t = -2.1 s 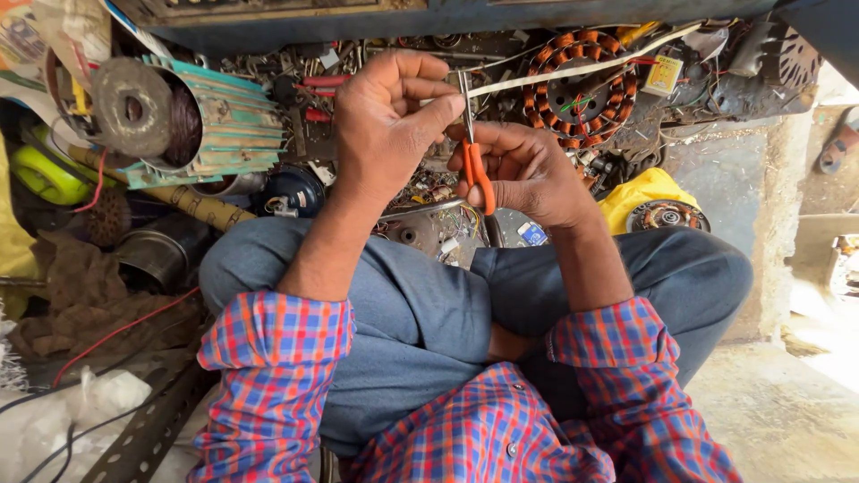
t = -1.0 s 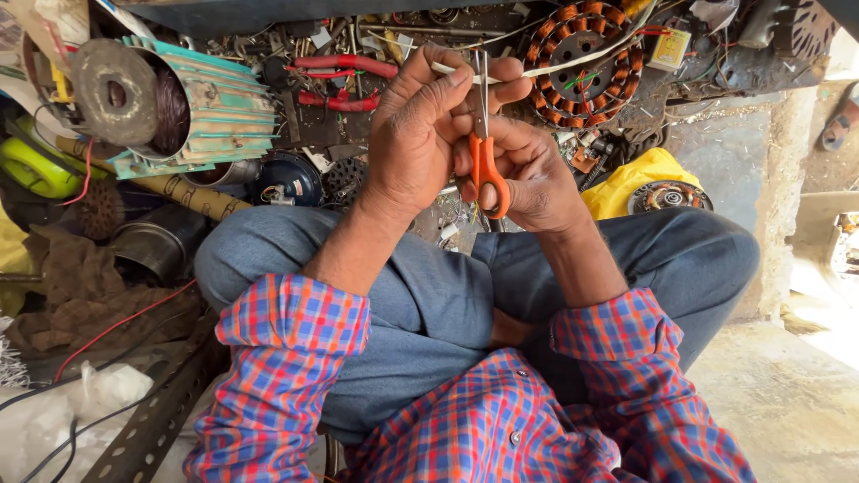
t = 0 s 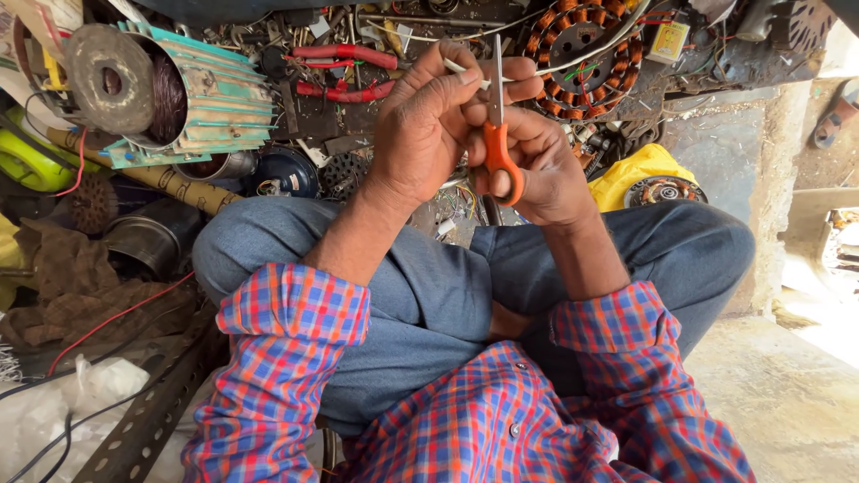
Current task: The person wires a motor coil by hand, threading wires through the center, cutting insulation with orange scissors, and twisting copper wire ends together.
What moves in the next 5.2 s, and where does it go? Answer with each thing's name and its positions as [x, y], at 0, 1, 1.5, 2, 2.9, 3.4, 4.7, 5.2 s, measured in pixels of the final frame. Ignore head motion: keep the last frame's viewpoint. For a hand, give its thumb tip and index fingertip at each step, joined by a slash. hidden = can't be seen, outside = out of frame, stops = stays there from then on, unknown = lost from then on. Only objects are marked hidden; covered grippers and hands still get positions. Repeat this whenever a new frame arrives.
orange-handled scissors: [497, 134] [514, 127] [498, 135] [506, 146] [518, 158] [513, 155] [493, 119] [494, 120]
long white insulation sleeve: [566, 64] [560, 35] [543, 62] [549, 79] [546, 127] [557, 137] [543, 76] [536, 70]
short white sleeve piece: hidden [439, 72] hidden hidden hidden hidden [466, 41] [439, 46]
left hand: [466, 75]/[471, 73] [477, 82]/[477, 54] [488, 79]/[482, 80] [490, 86]/[514, 55] [508, 103]/[533, 95] [506, 108]/[529, 96] [480, 51]/[472, 42] [465, 50]/[474, 47]
right hand: [497, 178]/[476, 114] [510, 172]/[496, 104] [493, 181]/[481, 109] [521, 198]/[481, 126] [537, 212]/[490, 137] [529, 208]/[487, 134] [479, 160]/[481, 89] [481, 164]/[481, 95]

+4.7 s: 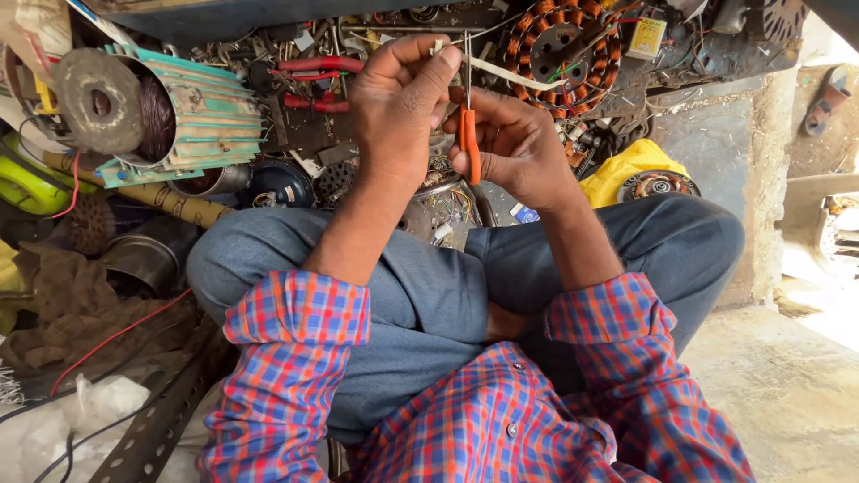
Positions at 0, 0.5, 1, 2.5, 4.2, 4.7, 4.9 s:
orange-handled scissors: [468, 121] [471, 121] [470, 131] [485, 134] hidden outside hidden
long white insulation sleeve: [513, 76] [510, 70] [518, 67] [529, 121] hidden outside outside
short white sleeve piece: [436, 47] [410, 54] [422, 69] [440, 73] hidden hidden hidden
left hand: [450, 56]/[443, 48] [436, 56]/[445, 53] [453, 72]/[455, 81] [464, 74]/[465, 81] unknown
right hand: [458, 161]/[454, 92] [460, 165]/[456, 98] [464, 179]/[450, 107] [503, 176]/[462, 118] outside [576, 90]/[589, 74] [567, 92]/[574, 79]

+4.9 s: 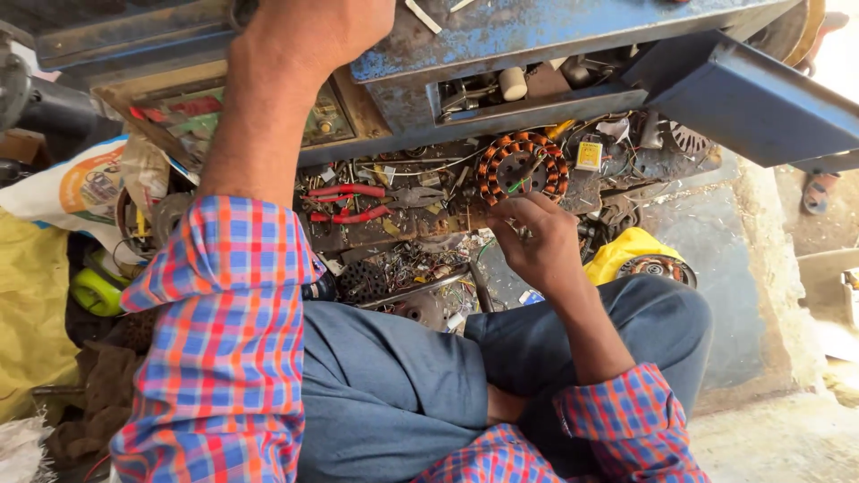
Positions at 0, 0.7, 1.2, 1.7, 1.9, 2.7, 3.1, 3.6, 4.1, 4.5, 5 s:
thin red lead wire: hidden [520, 203] [524, 199] [524, 197] [530, 181] [529, 179] [529, 178] [534, 196] stops
right hand: [492, 220]/[495, 210] [532, 233]/[528, 219] [520, 236]/[522, 222] [528, 228]/[531, 222] [599, 200]/[605, 193] [570, 211]/[569, 203] [536, 198]/[536, 201] [544, 198]/[547, 201] [543, 194]/[548, 185] [541, 198]/[542, 188] [549, 192]/[555, 181]

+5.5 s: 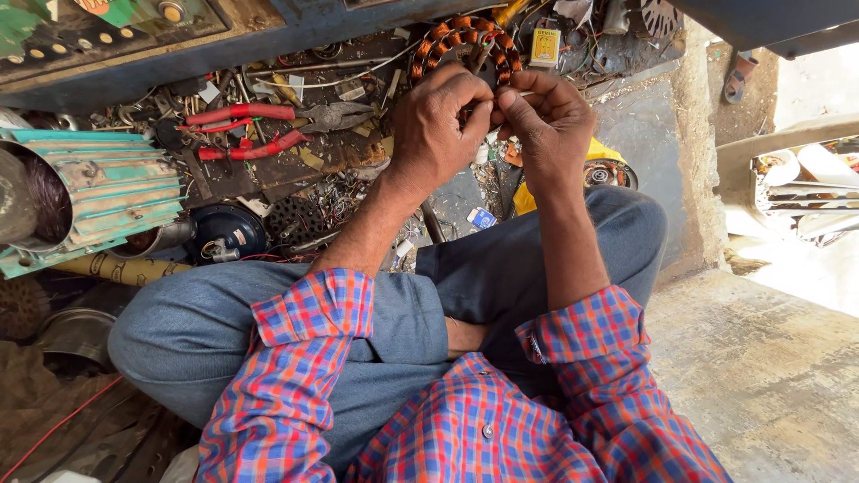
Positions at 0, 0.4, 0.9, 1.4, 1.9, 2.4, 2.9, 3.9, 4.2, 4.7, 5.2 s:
left hand: [485, 103]/[482, 105] [485, 96]/[487, 91] [480, 94]/[475, 92] [473, 84]/[469, 97] [477, 98]/[477, 101] [489, 93]/[477, 113] [489, 98]/[478, 117] [487, 93]/[483, 95] [483, 92]/[478, 93] [491, 97]/[490, 93] [486, 100]/[486, 98]
right hand: [506, 94]/[513, 79] [504, 98]/[503, 89] [502, 106]/[504, 97] [494, 108]/[496, 96] [502, 107]/[508, 95] [520, 92]/[521, 84] [522, 100]/[518, 103] [520, 106]/[522, 78] [513, 101]/[511, 86] [515, 103]/[516, 98] [501, 109]/[494, 102]

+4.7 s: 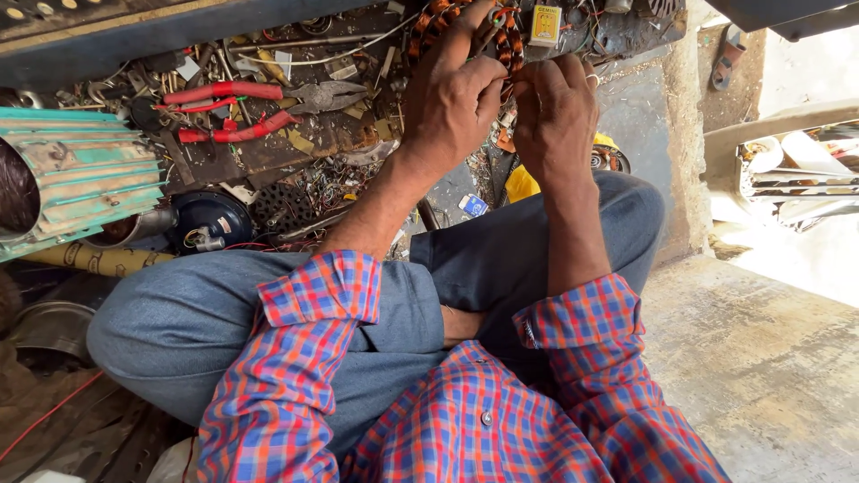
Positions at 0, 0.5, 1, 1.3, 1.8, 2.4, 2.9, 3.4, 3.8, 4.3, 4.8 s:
left hand: [497, 77]/[496, 73] [491, 81]/[491, 79] [494, 87]/[492, 86] [492, 91]/[490, 96] [493, 93]/[491, 94] [494, 86]/[486, 95] [493, 91]/[490, 98] [499, 92]/[495, 94] [492, 91]/[489, 88] [488, 92]/[487, 91] [491, 98]/[493, 96]
right hand: [523, 84]/[524, 78] [510, 88]/[503, 81] [513, 86]/[513, 90] [517, 81]/[523, 98] [522, 99]/[513, 84] [521, 64]/[524, 96] [509, 92]/[508, 89] [525, 99]/[516, 81] [519, 79]/[515, 92] [525, 78]/[521, 98] [518, 91]/[515, 94]

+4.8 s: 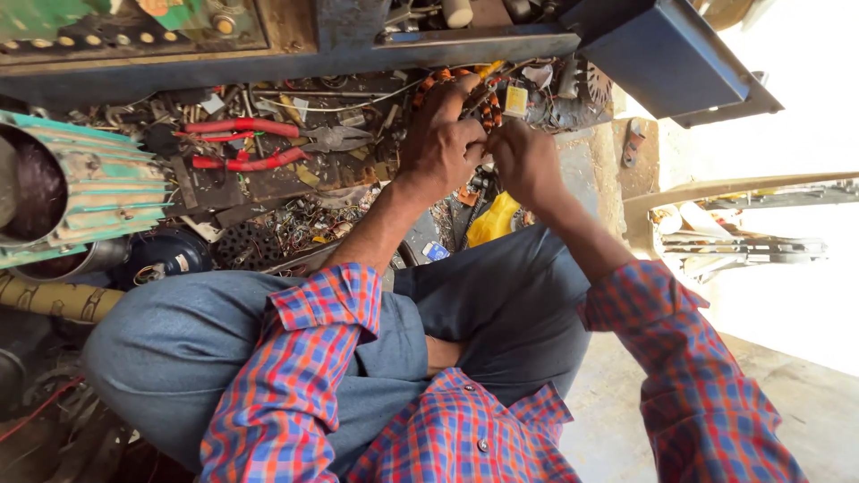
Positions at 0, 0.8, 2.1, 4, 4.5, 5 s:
thin red lead wire: [489, 136] [487, 128] [481, 115] hidden hidden hidden
left hand: [478, 143]/[479, 141] [474, 142]/[475, 136] [485, 136]/[482, 137] [489, 118]/[482, 131] [483, 118]/[479, 122] [477, 123]/[475, 127]
right hand: [500, 139]/[496, 141] [497, 130]/[504, 138] [514, 123]/[518, 131] unknown

